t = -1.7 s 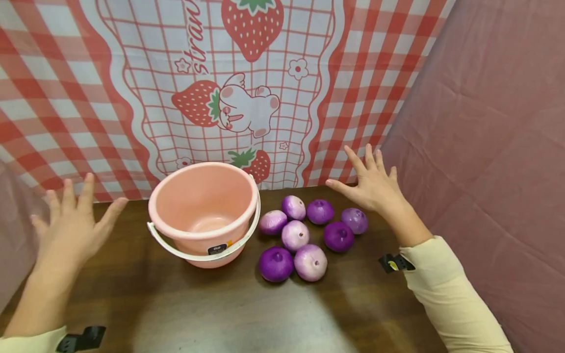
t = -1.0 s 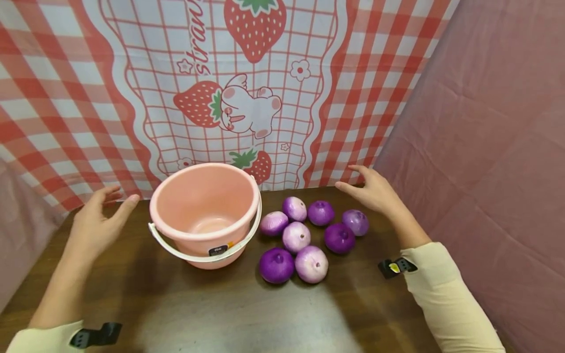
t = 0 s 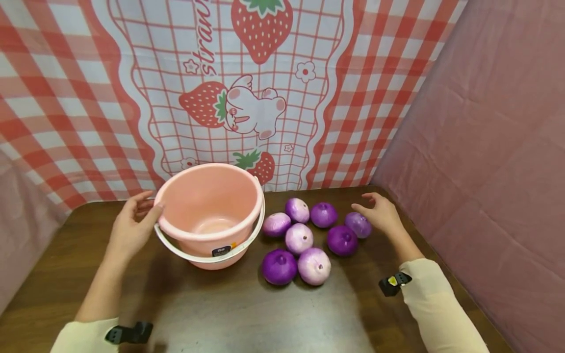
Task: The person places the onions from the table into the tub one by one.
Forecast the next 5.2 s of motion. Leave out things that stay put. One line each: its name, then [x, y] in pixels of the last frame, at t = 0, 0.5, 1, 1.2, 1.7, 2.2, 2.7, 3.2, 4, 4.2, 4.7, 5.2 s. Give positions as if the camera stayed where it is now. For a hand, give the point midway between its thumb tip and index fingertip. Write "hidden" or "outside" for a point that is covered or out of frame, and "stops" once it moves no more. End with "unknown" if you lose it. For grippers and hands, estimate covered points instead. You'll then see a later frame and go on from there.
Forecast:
light purple onion: [358, 225] [358, 225] [358, 225] [358, 225] [357, 225] [358, 225] [361, 222] [363, 217] [355, 207] [352, 205] [344, 201] [339, 198]
right hand: [363, 200] [369, 208] [370, 213] [369, 213] [364, 215] [364, 215] [369, 212] [371, 207] [363, 197] [359, 196] [351, 192] [345, 188]

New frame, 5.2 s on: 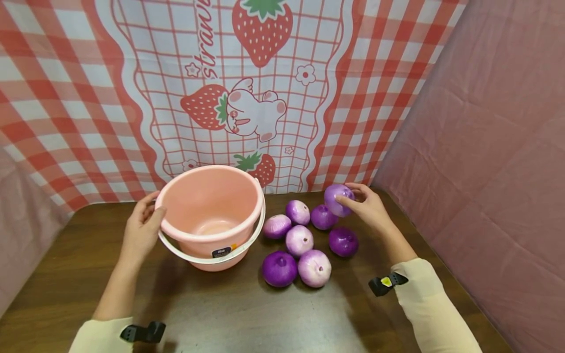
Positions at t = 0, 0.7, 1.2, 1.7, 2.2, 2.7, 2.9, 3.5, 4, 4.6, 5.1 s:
light purple onion: [339, 200] [330, 197] [323, 192] [317, 189] [306, 187] [297, 183] [294, 182] [287, 180] [278, 177] [272, 175] [264, 174]
right hand: [346, 190] [337, 188] [330, 184] [323, 179] [313, 177] [304, 174] [302, 173] [294, 170] [285, 168] [280, 166] [271, 165]

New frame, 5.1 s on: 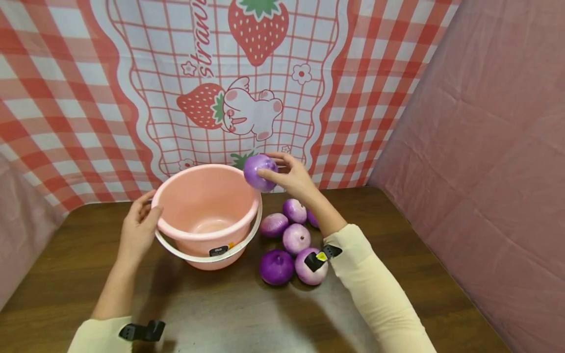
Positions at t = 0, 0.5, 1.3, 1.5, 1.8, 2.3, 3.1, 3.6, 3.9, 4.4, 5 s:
light purple onion: [260, 173] [249, 174] [234, 178] [229, 180] [222, 183] [216, 183] [205, 185] [203, 190] [202, 196] [208, 211] [221, 230]
right hand: [268, 163] [258, 164] [242, 169] [238, 170] [230, 173] [223, 174] [212, 176] [206, 183] [202, 190] [204, 192] [206, 185]

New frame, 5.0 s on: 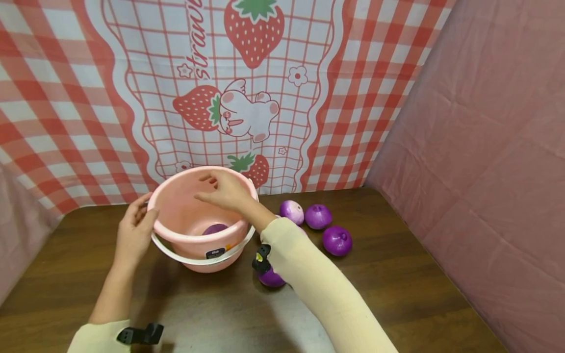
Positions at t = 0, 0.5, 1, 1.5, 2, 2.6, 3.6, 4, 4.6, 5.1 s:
right hand: [202, 187] [212, 179] [222, 173] [235, 169] [247, 172] [257, 174] [279, 179] [288, 181] [297, 185] [302, 189]

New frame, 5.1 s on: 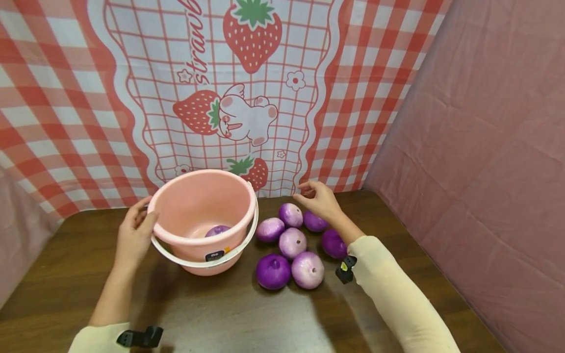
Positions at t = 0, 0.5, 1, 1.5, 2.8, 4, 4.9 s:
purple onion: [315, 221] [315, 221] [315, 221] [315, 221] [319, 217] [320, 216] [328, 209]
right hand: [301, 192] [308, 197] [316, 201] [322, 206] [324, 213] [326, 213] [333, 205]

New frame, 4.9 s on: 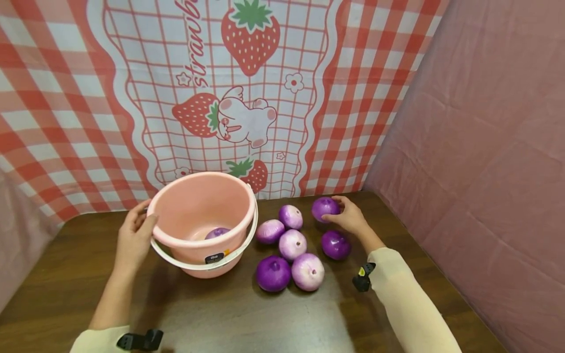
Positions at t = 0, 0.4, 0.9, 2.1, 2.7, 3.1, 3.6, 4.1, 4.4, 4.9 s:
purple onion: [326, 210] [326, 206] [326, 202] [319, 193] [315, 188] [310, 186] [303, 182] [295, 180] [290, 179] [278, 176]
right hand: [333, 206] [334, 203] [333, 199] [326, 190] [322, 185] [318, 183] [311, 180] [304, 179] [298, 177] [287, 175]

